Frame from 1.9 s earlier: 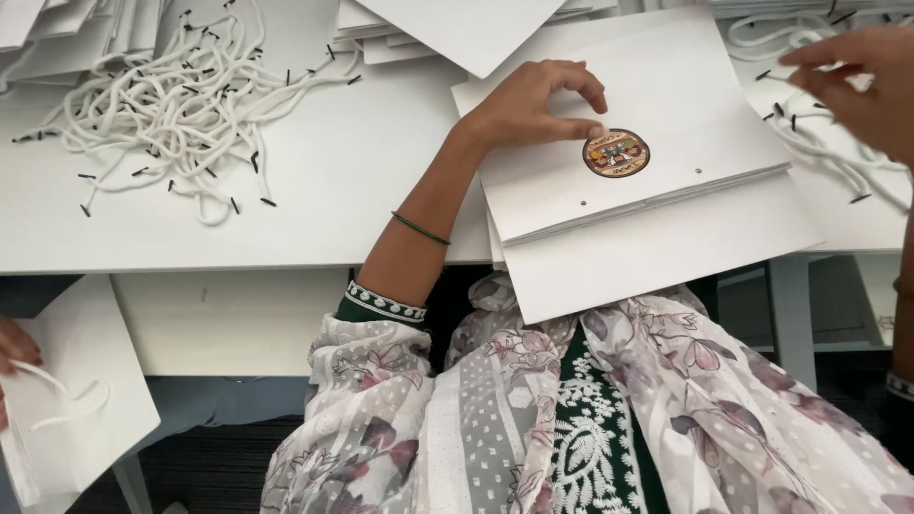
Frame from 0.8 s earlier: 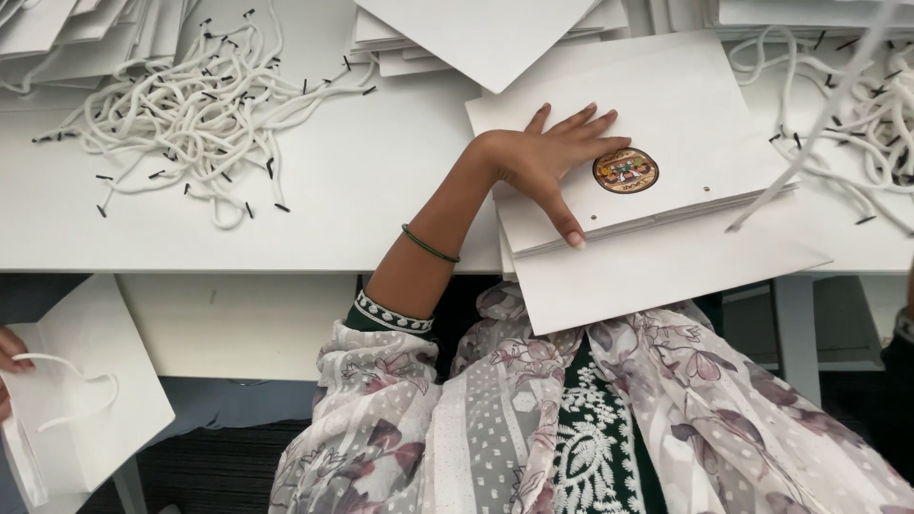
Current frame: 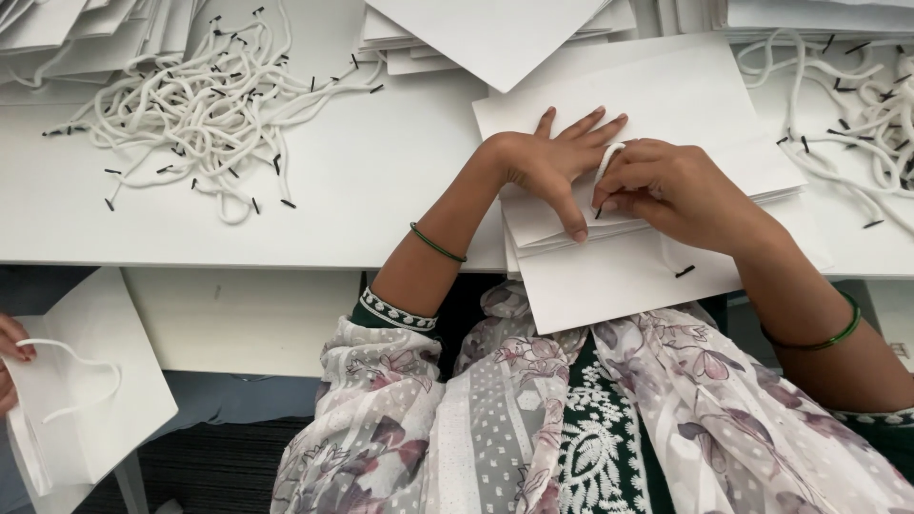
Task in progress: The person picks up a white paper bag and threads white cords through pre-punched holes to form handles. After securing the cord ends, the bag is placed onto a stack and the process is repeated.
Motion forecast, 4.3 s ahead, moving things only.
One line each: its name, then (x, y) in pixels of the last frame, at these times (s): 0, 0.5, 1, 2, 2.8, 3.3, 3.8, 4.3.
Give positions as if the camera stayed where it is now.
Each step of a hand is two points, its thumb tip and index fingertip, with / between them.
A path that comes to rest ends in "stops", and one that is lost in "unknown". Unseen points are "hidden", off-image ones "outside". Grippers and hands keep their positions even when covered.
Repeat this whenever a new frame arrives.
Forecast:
white cord with black tips: (617, 148) (620, 146) (622, 153) (616, 161) (652, 197) (645, 173) (648, 170) (708, 158)
left hand: (567, 249)/(624, 165) (568, 224)/(627, 147) (565, 220)/(631, 141) (564, 219)/(628, 135) (570, 213)/(632, 137) (563, 210)/(631, 139) stops
right hand: (614, 207)/(602, 201) (619, 215)/(601, 203) (624, 208)/(601, 198) (600, 214)/(602, 185) (655, 167)/(641, 176) (683, 269)/(694, 238) (697, 241)/(708, 228) (820, 118)/(817, 113)

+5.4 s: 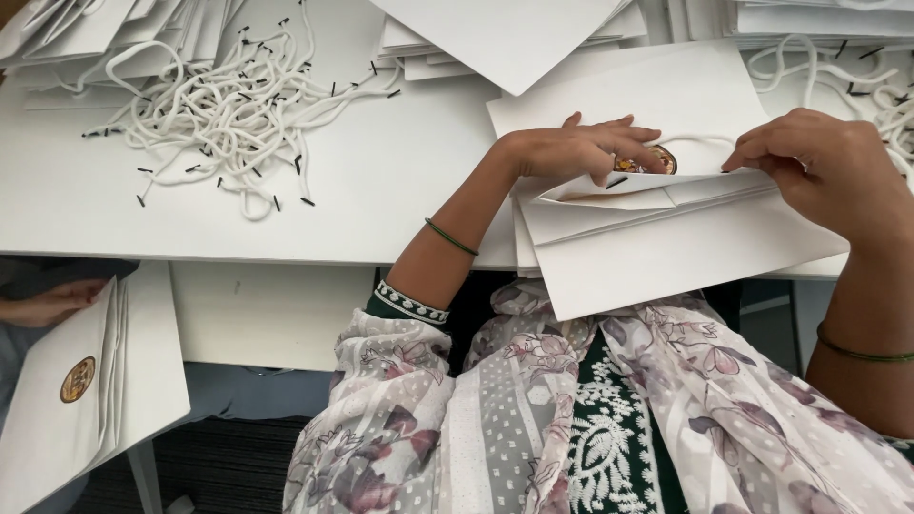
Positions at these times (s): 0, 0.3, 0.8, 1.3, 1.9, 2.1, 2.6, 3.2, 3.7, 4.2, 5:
white paper bag with round logo: (648, 126) (651, 127) (653, 127) (654, 128) (651, 129) (651, 127) (651, 126) (653, 124) (656, 125) (655, 138) (657, 159)
left hand: (594, 194)/(661, 167) (597, 190)/(657, 170) (594, 189)/(657, 170) (594, 189)/(659, 169) (598, 187)/(660, 160) (599, 184)/(657, 158) (600, 186)/(661, 160) (605, 181)/(662, 154) (609, 175)/(656, 144) (661, 219)/(631, 175) (653, 152)/(639, 160)
right hand: (767, 154)/(745, 163) (762, 164)/(739, 169) (752, 164)/(739, 157) (748, 188)/(741, 167) (749, 176)/(731, 168) (738, 174)/(732, 166) (751, 162)/(731, 152) (829, 113)/(831, 117) (688, 192)/(706, 145) (671, 180)/(685, 174) (735, 137)/(736, 131)

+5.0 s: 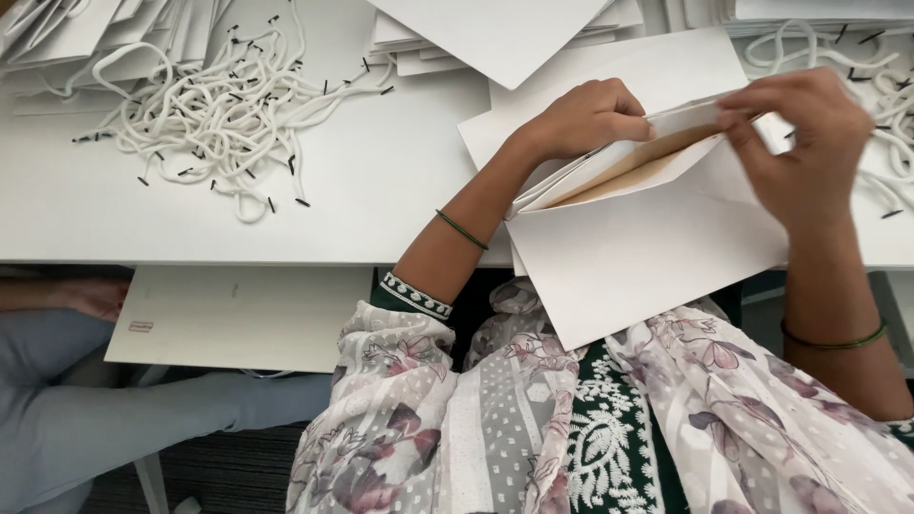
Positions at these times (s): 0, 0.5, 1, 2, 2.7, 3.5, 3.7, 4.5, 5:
white cord with black tips: hidden (852, 172) (817, 122) (687, 193) (734, 160) (736, 163) (736, 164) (730, 170) (730, 172)
left hand: (646, 136)/(631, 145) (637, 121)/(618, 134) (637, 117)/(632, 112) stops
right hand: (728, 117)/(729, 111) (838, 170)/(868, 152) (833, 165)/(836, 150) (581, 299)/(580, 284) (606, 188)/(623, 189) (604, 190)/(613, 181) (604, 191)/(605, 180) (600, 209)/(607, 197) (598, 197)/(609, 189)

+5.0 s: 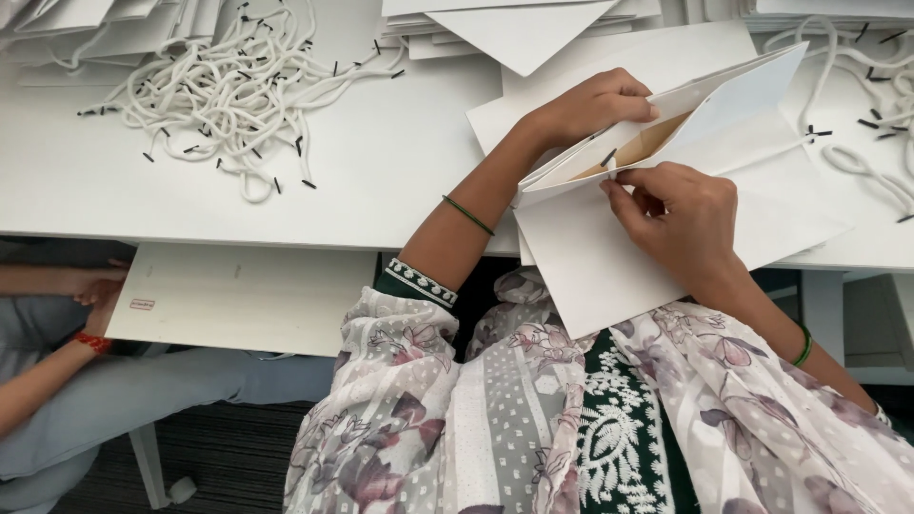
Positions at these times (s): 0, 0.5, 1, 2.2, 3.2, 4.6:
white cord with black tips: (745, 167) (631, 232) (658, 222) (663, 240) (652, 235) (657, 244)
left hand: (650, 112)/(647, 109) (649, 111)/(648, 105) (651, 109)/(648, 104) (656, 118)/(688, 85) (651, 128)/(711, 101) (650, 129)/(704, 110)
right hand: (608, 190)/(619, 182) (630, 237)/(628, 228) (765, 151)/(773, 136) (748, 117)/(751, 114) (725, 120)/(733, 119) (711, 156)/(721, 131)

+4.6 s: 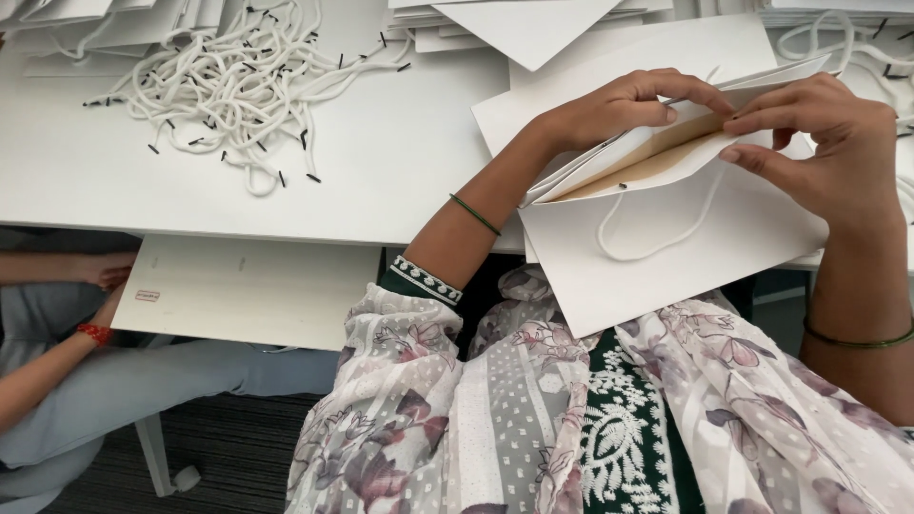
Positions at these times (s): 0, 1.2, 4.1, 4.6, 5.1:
white paper bag with round logo: (674, 136) (693, 152) hidden hidden hidden
white cord with black tips: (668, 244) (730, 179) hidden hidden hidden
white paper bag with round logo: hidden hidden (649, 96) (654, 115) (664, 111)
left hand: (665, 126)/(720, 108) (689, 120)/(737, 72) (607, 216)/(673, 122) (593, 221)/(666, 117) (579, 208)/(653, 119)
right hand: (728, 155)/(739, 129) (871, 85)/(850, 117) (863, 84)/(888, 80) (846, 107)/(863, 115) unknown

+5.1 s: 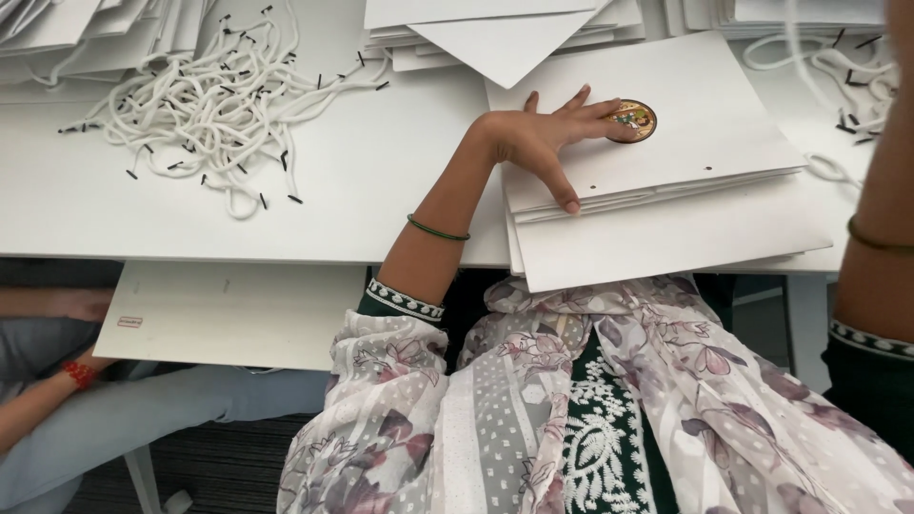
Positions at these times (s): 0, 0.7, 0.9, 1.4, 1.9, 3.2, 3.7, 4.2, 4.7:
white cord with black tips: hidden (711, 140) (709, 140) (705, 141) (692, 145) (676, 152) (683, 145) (691, 141) (689, 141)
left hand: (562, 221)/(630, 133) (566, 204)/(624, 139) (567, 203)/(623, 138) (566, 199)/(624, 140) (564, 196)/(624, 149) (561, 198)/(625, 148) (569, 198)/(659, 125) (622, 192)/(670, 130) (628, 182)/(662, 163)

